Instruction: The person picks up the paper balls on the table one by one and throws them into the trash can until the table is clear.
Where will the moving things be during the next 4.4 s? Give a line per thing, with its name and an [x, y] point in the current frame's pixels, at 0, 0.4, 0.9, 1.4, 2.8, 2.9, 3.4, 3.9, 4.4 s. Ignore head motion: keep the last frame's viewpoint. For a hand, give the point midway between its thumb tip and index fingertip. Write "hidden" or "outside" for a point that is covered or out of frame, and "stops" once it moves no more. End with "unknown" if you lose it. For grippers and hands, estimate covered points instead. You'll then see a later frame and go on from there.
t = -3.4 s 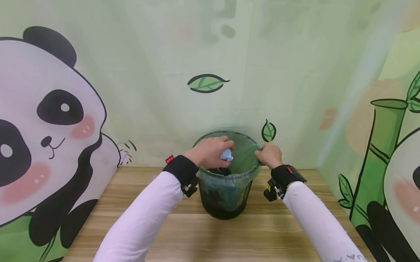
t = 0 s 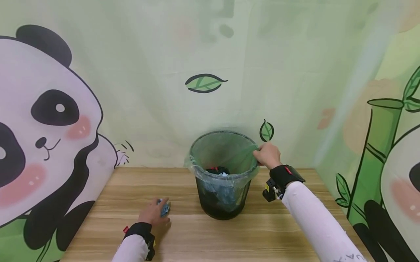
blue crumpled paper ball: [164, 208] [166, 216] [160, 213] [159, 192] [175, 151] [178, 150] [190, 144] [207, 143] [216, 149]
left hand: [170, 202] [170, 211] [166, 208] [165, 189] [179, 152] [181, 151] [193, 145] [208, 143] [217, 149]

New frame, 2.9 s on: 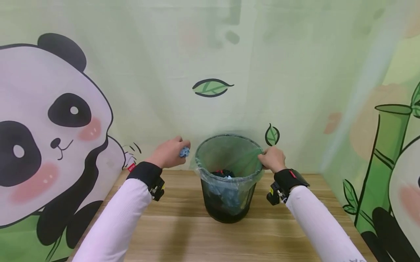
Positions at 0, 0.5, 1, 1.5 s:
blue crumpled paper ball: [184, 152] [197, 146] [212, 145] [221, 152]
left hand: [188, 153] [199, 147] [213, 146] [222, 152]

